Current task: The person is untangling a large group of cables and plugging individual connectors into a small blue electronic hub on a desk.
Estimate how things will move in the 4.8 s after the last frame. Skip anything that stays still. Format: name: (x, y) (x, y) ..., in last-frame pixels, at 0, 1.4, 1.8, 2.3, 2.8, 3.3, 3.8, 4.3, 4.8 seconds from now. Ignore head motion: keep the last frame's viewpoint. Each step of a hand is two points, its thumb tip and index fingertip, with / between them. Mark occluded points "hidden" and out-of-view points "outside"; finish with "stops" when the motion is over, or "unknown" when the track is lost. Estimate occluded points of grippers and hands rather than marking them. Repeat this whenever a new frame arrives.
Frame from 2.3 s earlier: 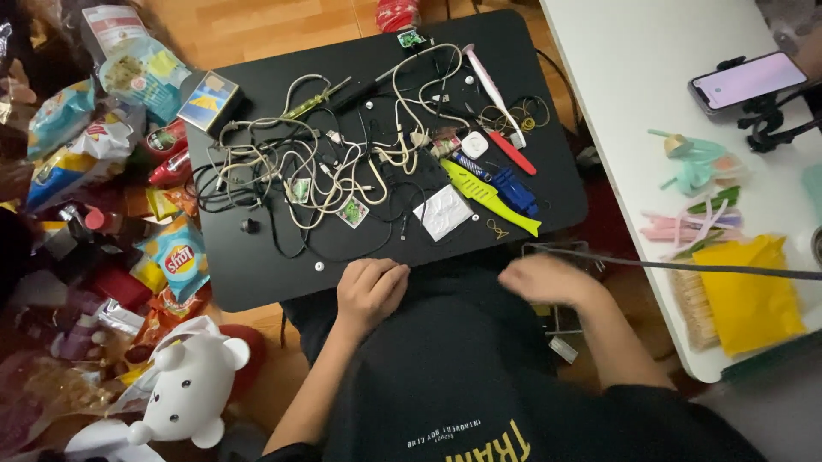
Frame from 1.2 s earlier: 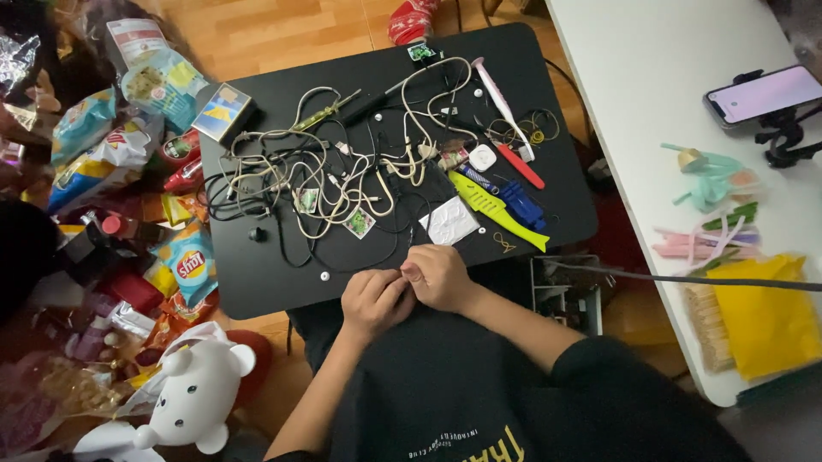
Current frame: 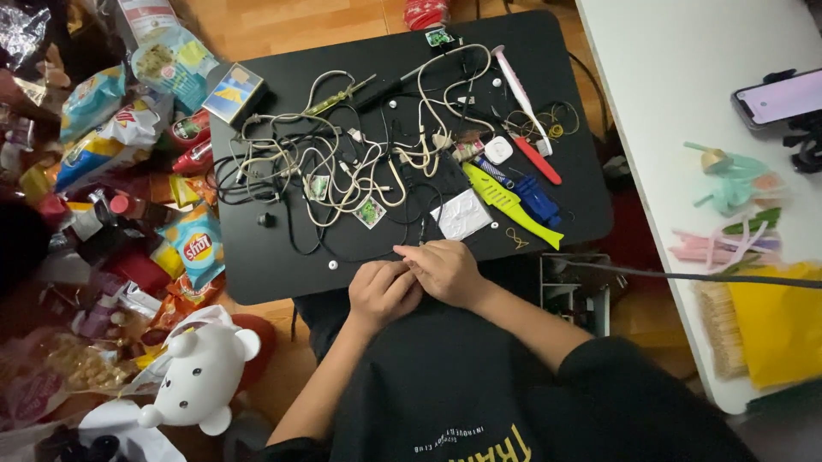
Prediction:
small white hinged plastic case: (497, 150) (498, 155) (496, 155) (421, 243) (422, 245) (424, 246) (428, 240) (439, 238) (423, 244)
left hand: (417, 276)/(412, 277) (419, 279)/(417, 279) (418, 278)/(416, 278) (411, 235)/(419, 208) (425, 244)/(417, 221) (427, 248)/(415, 217) (432, 249)/(418, 221) (437, 264)/(430, 227) (428, 254)/(409, 214)
right hand: (407, 259)/(397, 248) (494, 157)/(506, 147) (502, 153)/(503, 155) (426, 234)/(434, 239) (410, 259)/(410, 232) (428, 254)/(423, 229) (430, 253)/(424, 235) (437, 232)/(450, 212) (438, 249)/(427, 242)

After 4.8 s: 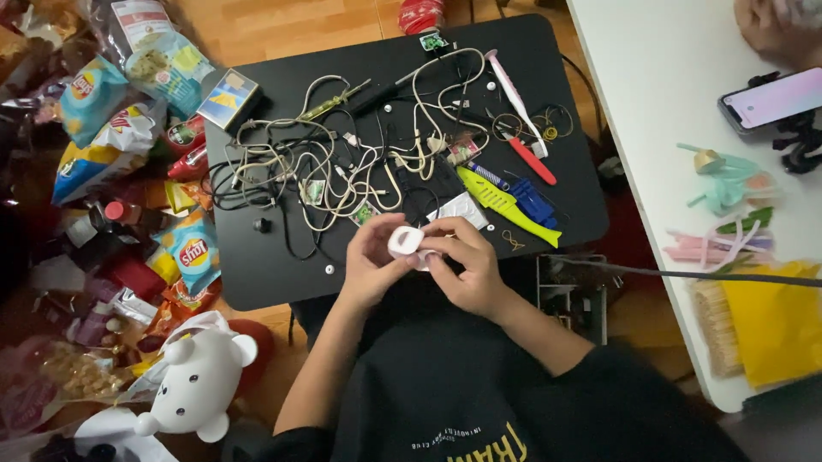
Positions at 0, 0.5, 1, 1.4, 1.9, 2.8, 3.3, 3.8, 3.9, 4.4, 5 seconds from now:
small white hinged plastic case: (411, 246) (396, 264) (391, 284) (391, 279) (392, 271) stops
left hand: (418, 256)/(399, 216) (383, 251)/(398, 243) (376, 290)/(370, 273) (367, 281)/(360, 268) (320, 267)/(324, 260) (376, 279)/(374, 262) (383, 282)/(375, 261) (384, 278)/(384, 275) (386, 279)/(385, 276) (384, 276)/(385, 274) (385, 276)/(376, 262)
right hand: (426, 251)/(415, 245) (427, 259)/(415, 247) (419, 264)/(407, 263) (420, 268)/(413, 268) (418, 266)/(414, 260) (417, 262)/(413, 259) (417, 260)/(413, 259) (417, 260)/(412, 258) (417, 261)/(412, 259) (464, 243)/(459, 238) (467, 230)/(469, 231)

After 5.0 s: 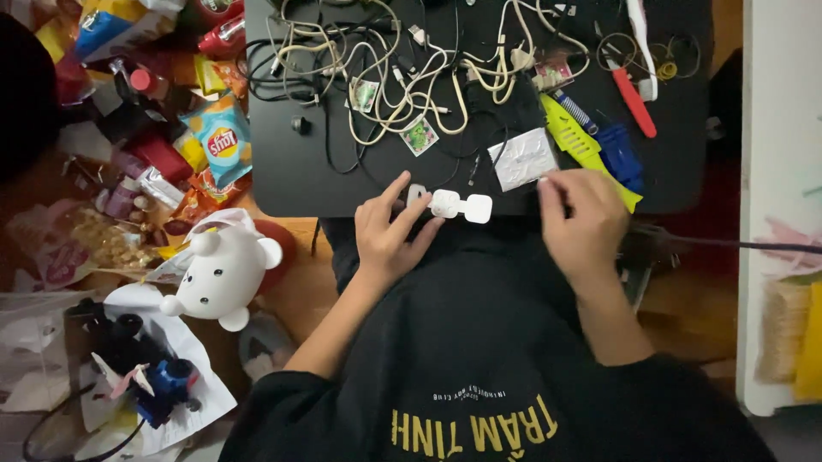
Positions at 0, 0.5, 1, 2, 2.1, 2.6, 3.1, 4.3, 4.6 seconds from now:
right hand: (543, 177)/(545, 179) (460, 200)/(456, 200) (454, 204)/(453, 207) (465, 202)/(454, 203) (464, 201)/(452, 201) (463, 206)/(457, 210) (459, 205)/(457, 213) (466, 204)/(461, 214) (461, 204)/(457, 209)

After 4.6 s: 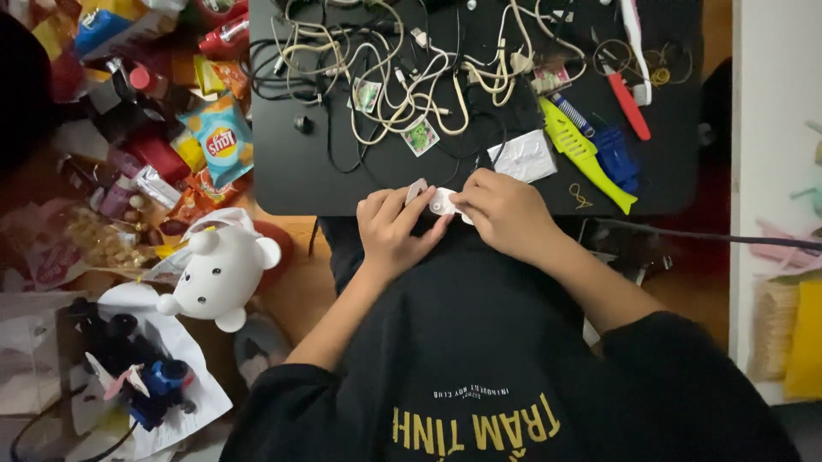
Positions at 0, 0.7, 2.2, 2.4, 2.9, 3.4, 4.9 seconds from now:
right hand: (462, 201)/(457, 206) (453, 198)/(453, 196) (444, 186)/(437, 181) (442, 198)/(436, 197) stops

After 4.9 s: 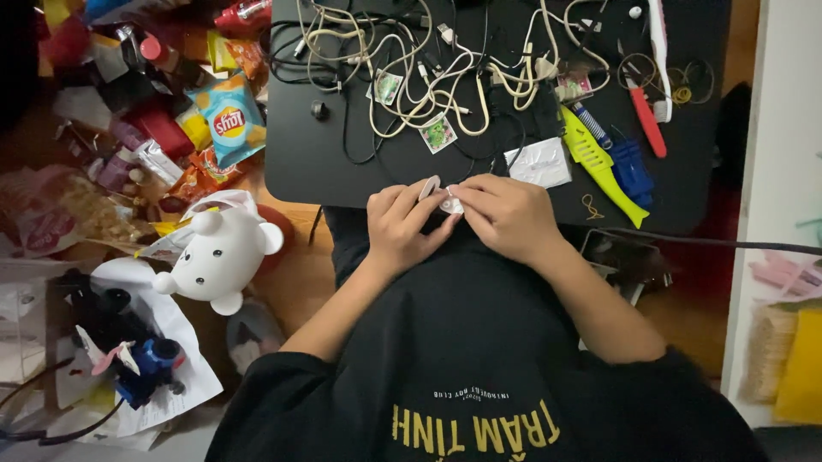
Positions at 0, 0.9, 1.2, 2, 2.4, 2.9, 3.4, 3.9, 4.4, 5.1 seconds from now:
small white hinged plastic case: (451, 203) (460, 203) (461, 204) (458, 203) (459, 201) (456, 199) (456, 199) (457, 201) (463, 201) (471, 208)
left hand: (451, 207)/(444, 192) (458, 211)/(449, 192) (460, 207)/(456, 199) (461, 210)/(451, 199) (455, 208)/(454, 189) (452, 211)/(453, 189) (453, 212)/(453, 189) (453, 216)/(452, 191) (452, 210)/(432, 174) (462, 224)/(463, 212)
right hand: (462, 198)/(457, 195) (529, 144)/(526, 148) (643, 14)/(637, 10) (631, 10)/(638, 1) (506, 174)/(506, 163) (462, 209)/(458, 209) (457, 210)/(464, 219) (465, 212)/(466, 216) (485, 223)/(478, 201) (490, 216)/(483, 211)

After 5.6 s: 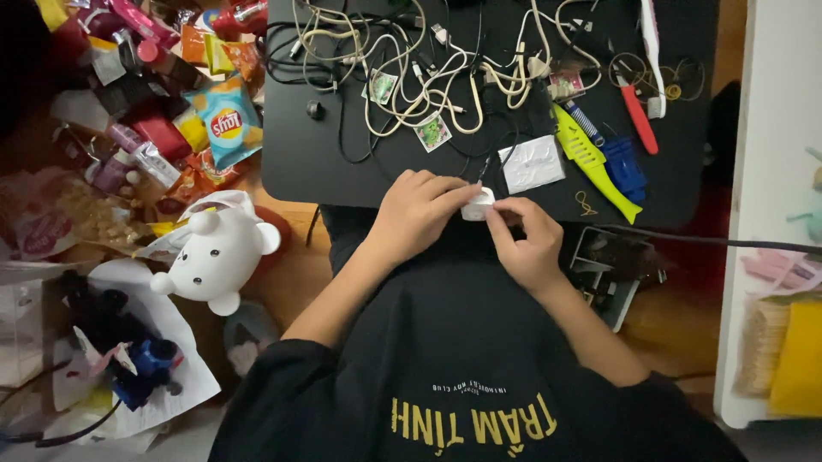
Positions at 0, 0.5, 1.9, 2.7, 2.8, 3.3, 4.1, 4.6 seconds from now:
small white hinged plastic case: (478, 204) (476, 203) (469, 203) (483, 216) (485, 230) (478, 256) (505, 243) (562, 274)
left hand: (458, 195)/(476, 186) (463, 197)/(472, 194) (465, 212)/(461, 207) (473, 214)/(473, 204) (476, 226)/(479, 221) (478, 271)/(479, 228) (514, 253)/(524, 221) (525, 284)/(538, 226)
right hand: (489, 208)/(494, 203) (481, 207)/(479, 206) (478, 211)/(477, 203) (478, 218)/(487, 212) (478, 231)/(489, 227) (487, 274)/(499, 269) (512, 254)/(517, 235) (572, 273)/(568, 271)

